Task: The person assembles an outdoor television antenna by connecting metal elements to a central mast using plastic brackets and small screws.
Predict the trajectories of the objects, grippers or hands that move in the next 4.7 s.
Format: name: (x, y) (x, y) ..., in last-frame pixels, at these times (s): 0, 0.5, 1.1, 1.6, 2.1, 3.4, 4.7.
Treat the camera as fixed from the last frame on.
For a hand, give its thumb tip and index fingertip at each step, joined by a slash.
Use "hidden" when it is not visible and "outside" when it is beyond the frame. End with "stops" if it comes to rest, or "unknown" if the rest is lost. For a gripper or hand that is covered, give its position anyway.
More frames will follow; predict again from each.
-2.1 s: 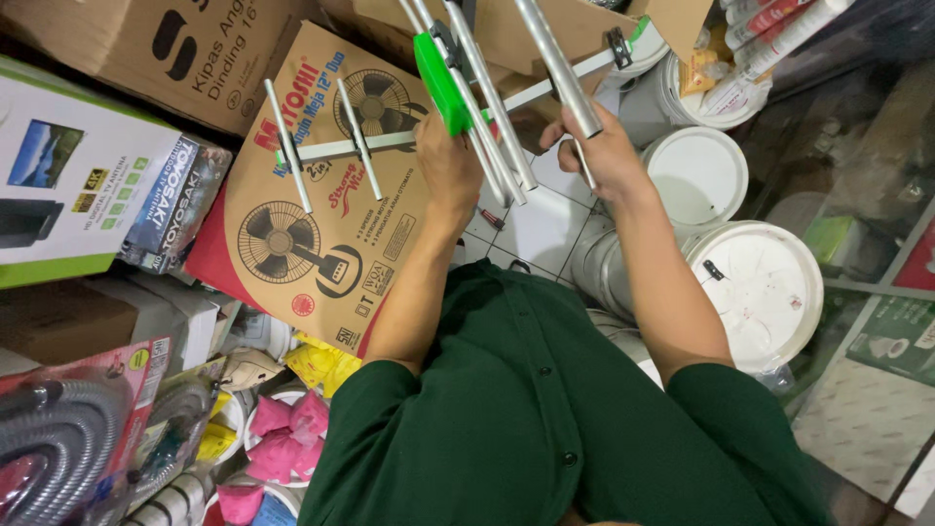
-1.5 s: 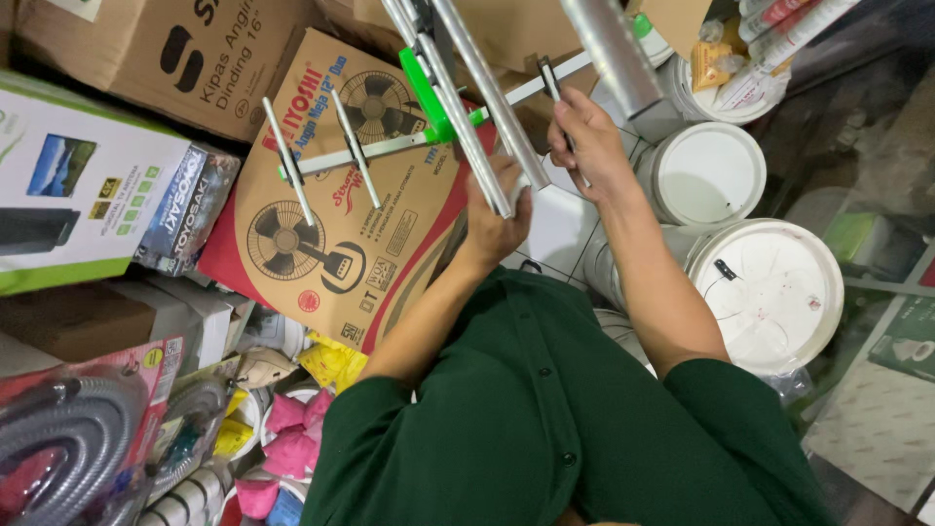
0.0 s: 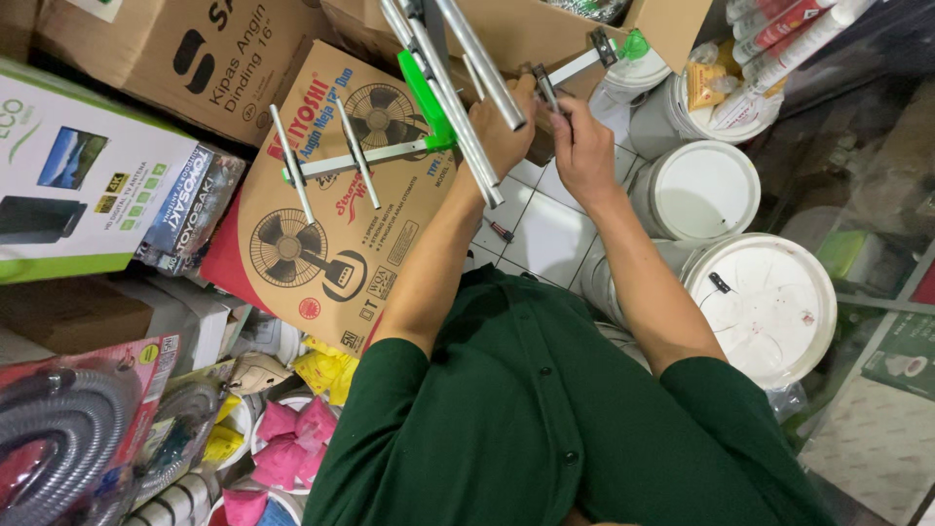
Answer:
left hand: (532, 96)/(526, 93) (542, 106)/(527, 100) (549, 109)/(532, 108) (552, 110)/(533, 106) (532, 104)/(533, 94) (536, 100)/(534, 93) (536, 93)/(529, 92)
right hand: (554, 114)/(555, 103) (554, 108)/(582, 70) (554, 102)/(553, 86) (556, 100)/(548, 98) (551, 98)/(548, 97) (553, 92)/(549, 100) (558, 100)/(555, 97)

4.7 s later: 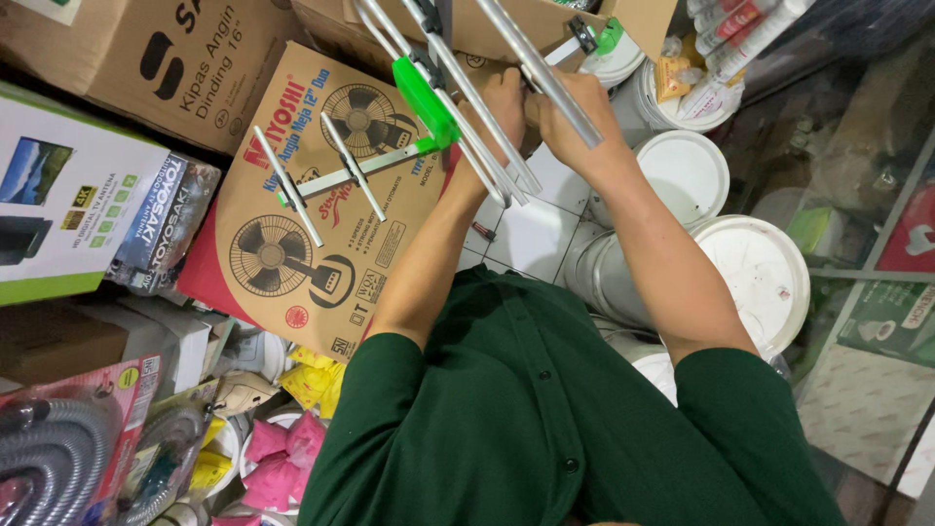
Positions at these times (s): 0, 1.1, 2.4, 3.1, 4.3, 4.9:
right hand: (543, 91)/(540, 89) (529, 117)/(533, 95) (537, 91)/(543, 71) (545, 90)/(543, 100) (548, 116)/(554, 117) (542, 97)/(544, 108)

